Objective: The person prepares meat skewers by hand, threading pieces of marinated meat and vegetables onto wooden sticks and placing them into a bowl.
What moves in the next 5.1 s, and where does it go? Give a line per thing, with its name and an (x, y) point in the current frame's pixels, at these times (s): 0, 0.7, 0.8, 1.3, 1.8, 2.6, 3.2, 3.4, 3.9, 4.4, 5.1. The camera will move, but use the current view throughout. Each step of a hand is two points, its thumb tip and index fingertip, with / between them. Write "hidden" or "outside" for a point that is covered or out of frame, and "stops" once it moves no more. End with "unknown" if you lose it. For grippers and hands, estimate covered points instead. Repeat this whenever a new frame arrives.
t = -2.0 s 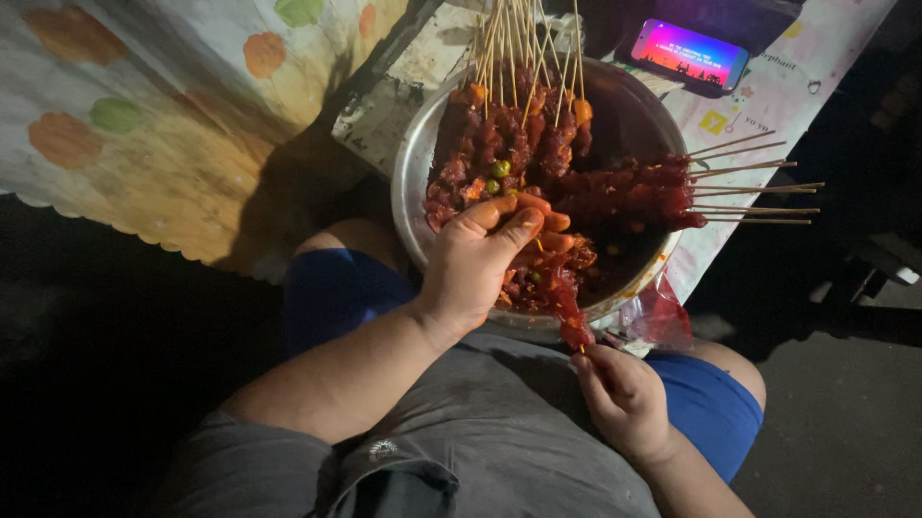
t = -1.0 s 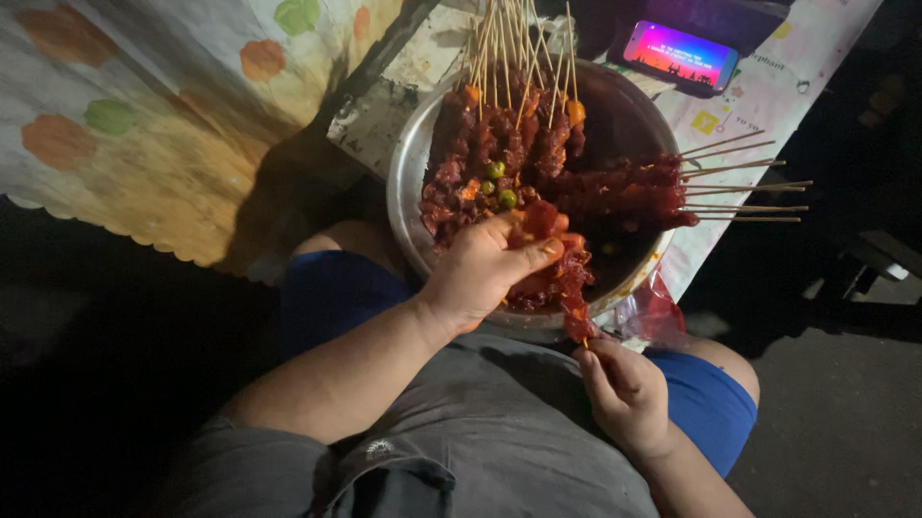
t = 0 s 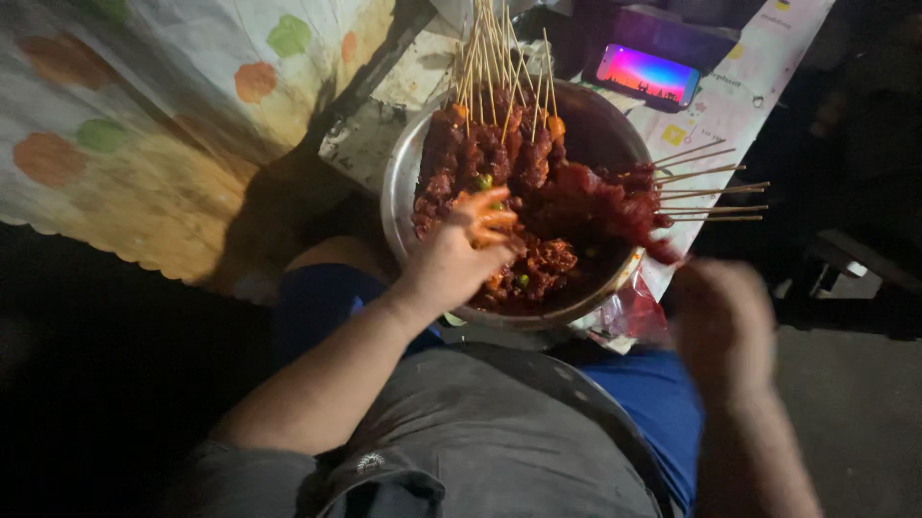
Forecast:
meat skewer with orange fat at its base: hidden hidden hidden (442, 140) (438, 134) (433, 147) (547, 224) (551, 224) (543, 236) (544, 240) (550, 249)
left hand: (509, 252)/(503, 194) (502, 238)/(503, 205) (503, 236)/(504, 205) (465, 194)/(453, 170) (468, 149)/(443, 129) (432, 175)/(411, 186) (491, 189)/(478, 143) (539, 236)/(557, 227) (559, 256)/(568, 256) (557, 264)/(564, 265) (551, 238)/(567, 247)
right hand: (688, 281)/(678, 284) (741, 245)/(752, 235) (760, 271)/(771, 267) (705, 340)/(723, 327) (704, 337)/(713, 325) (655, 313)/(669, 289) (588, 322)/(576, 319) (568, 321)/(555, 320) (552, 333)/(545, 328) (553, 323)/(545, 324) (556, 334)/(546, 335)

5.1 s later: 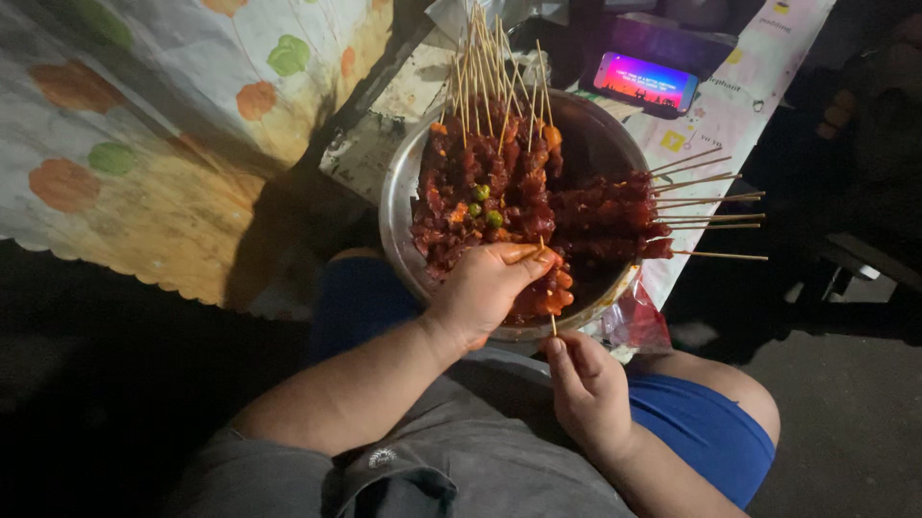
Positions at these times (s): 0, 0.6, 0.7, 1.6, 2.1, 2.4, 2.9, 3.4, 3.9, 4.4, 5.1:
meat skewer with orange fat at its base: (545, 262) (540, 268) (540, 270) (529, 279) (536, 280) (560, 259) (560, 261) (557, 267) (551, 269) (549, 268) (525, 280)
left hand: (544, 251)/(561, 259) (531, 221)/(549, 231) (532, 227)/(550, 238) (497, 205)/(523, 201) (526, 220)/(545, 222) (479, 198)/(475, 181) (456, 256)/(452, 253) (461, 198)/(476, 201) (477, 221)/(486, 204) (478, 216)/(489, 214) (469, 204)/(471, 193)
right hand: (553, 346)/(544, 347) (553, 358)/(548, 359) (552, 362)/(544, 363) (548, 371)/(541, 378) (551, 367)/(543, 372) (574, 347)/(565, 349) (573, 350)/(562, 352) (570, 353)/(561, 357) (572, 356)/(561, 358) (570, 354)/(560, 357) (559, 364)/(552, 363)

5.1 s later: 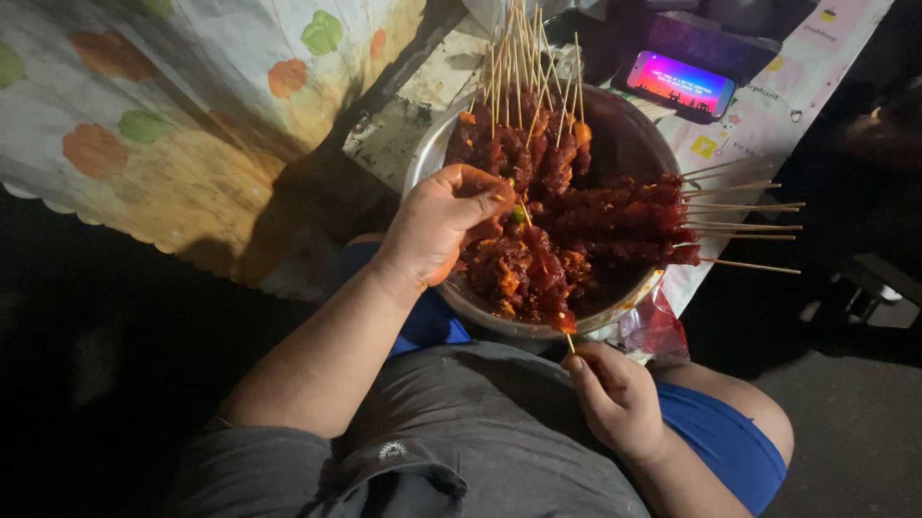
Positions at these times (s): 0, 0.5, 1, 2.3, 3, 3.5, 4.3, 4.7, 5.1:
meat skewer with orange fat at its base: (546, 275) (545, 275) (540, 279) (553, 281) (560, 280) (614, 241) (643, 240) stops
piece of marinated meat: (498, 199) (508, 197) (507, 191) (536, 228) (544, 221) (594, 187) hidden hidden hidden
left hand: (498, 193)/(501, 183) (497, 185)/(515, 179) (497, 176)/(513, 166) (533, 217)/(544, 214) (546, 237)/(557, 220) (508, 214)/(515, 173) (458, 184)/(455, 154) (484, 176)/(478, 163) (498, 166)/(471, 176)
right hand: (574, 362)/(566, 361) (573, 363)/(566, 363) (570, 366)/(567, 363) (577, 365)/(571, 366) (583, 368)/(575, 371) (644, 346)/(648, 328) (804, 324)/(831, 309) (767, 366)/(795, 354) (683, 352)/(699, 344)

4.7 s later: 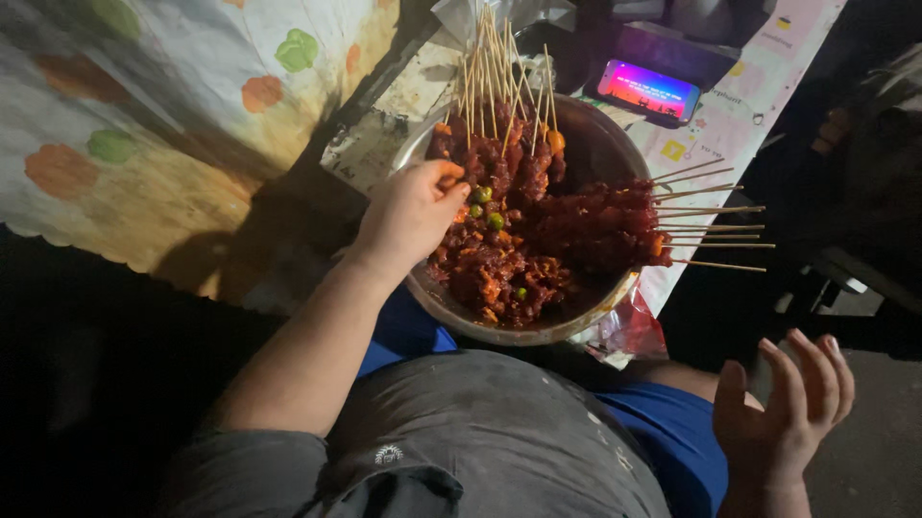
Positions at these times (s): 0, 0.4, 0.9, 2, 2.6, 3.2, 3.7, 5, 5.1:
meat skewer with orange fat in its middle: (470, 161) (470, 161) (471, 163) (536, 265) (570, 252) (554, 249) (543, 252) (550, 262) (549, 266)
left hand: (463, 188)/(456, 175) (477, 177)/(451, 187) (489, 180)/(462, 179) (523, 271)/(546, 266) (543, 260)/(555, 248) (565, 273)/(580, 283) (555, 278)/(571, 290) (550, 262)/(570, 266) (551, 260)/(572, 263)
right hand: (743, 363)/(768, 351) (661, 353)/(676, 345) (642, 363)/(665, 349) (625, 335)/(626, 300) (584, 337)/(569, 330) (561, 349)/(552, 349) (560, 347)/(549, 351) (563, 357)/(552, 362) (563, 359)/(553, 364)

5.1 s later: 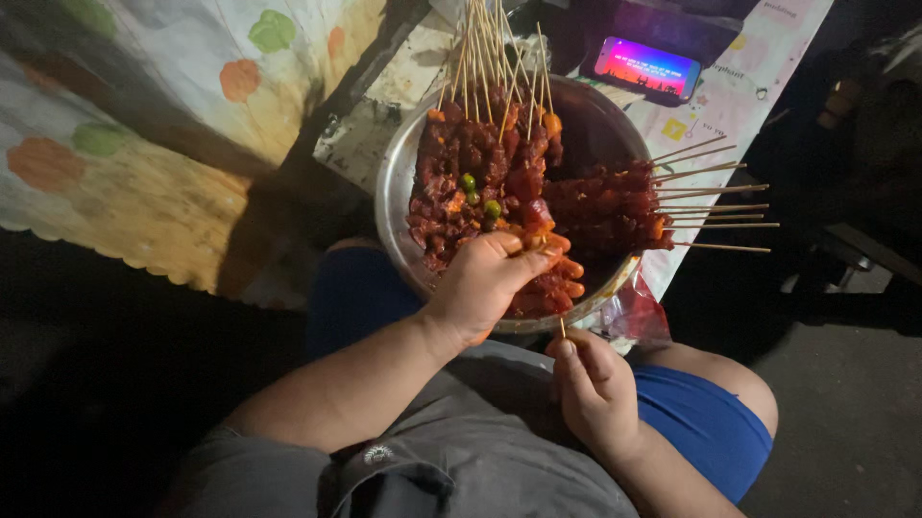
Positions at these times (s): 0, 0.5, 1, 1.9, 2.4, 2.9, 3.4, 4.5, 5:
left hand: (546, 245)/(568, 248) (506, 187)/(531, 192) (532, 216)/(549, 219) (433, 248)/(432, 247) (429, 253)/(426, 249) (431, 250)/(432, 241) (473, 233)/(472, 226) (447, 273)/(436, 255) (474, 258)/(470, 248)
right hand: (562, 346)/(552, 351) (556, 356)/(548, 361) (557, 355)/(549, 358) (577, 343)/(568, 346) (576, 347)/(565, 349) (579, 347)/(566, 346) (579, 349)/(568, 351) (582, 343)/(571, 347) (586, 339)/(573, 341)

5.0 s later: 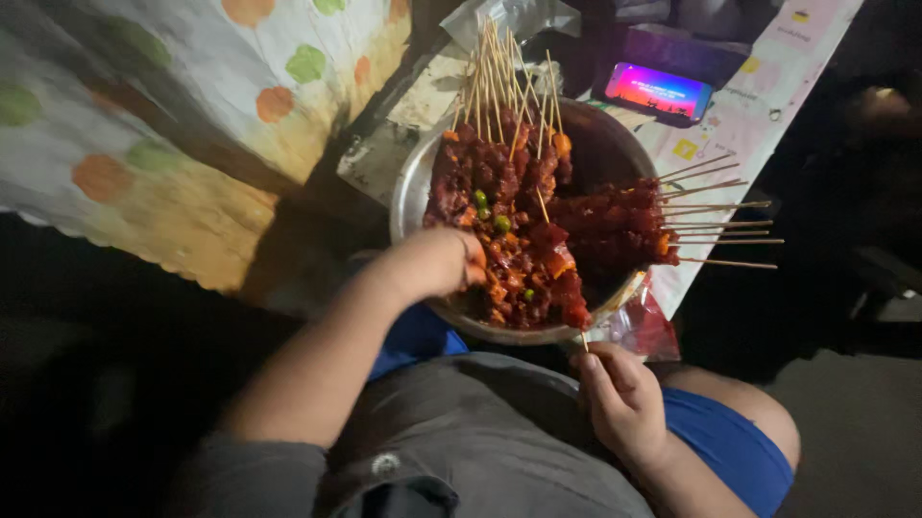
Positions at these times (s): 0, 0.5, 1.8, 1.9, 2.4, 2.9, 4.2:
meat skewer with orange fat in its middle: (562, 268) (556, 270) (552, 279) (550, 280) (544, 286) stops
piece of marinated meat: hidden hidden (481, 205) (485, 209) (491, 200) (493, 215) (517, 239)
left hand: (482, 271)/(478, 261) (450, 269)/(448, 260) (487, 212)/(500, 195) (487, 206)/(505, 195) (482, 189)/(508, 191) (493, 203)/(510, 194) (523, 233)/(543, 231)
right hand: (590, 352)/(578, 354) (584, 359)/(575, 361) (583, 364)/(575, 362) stops

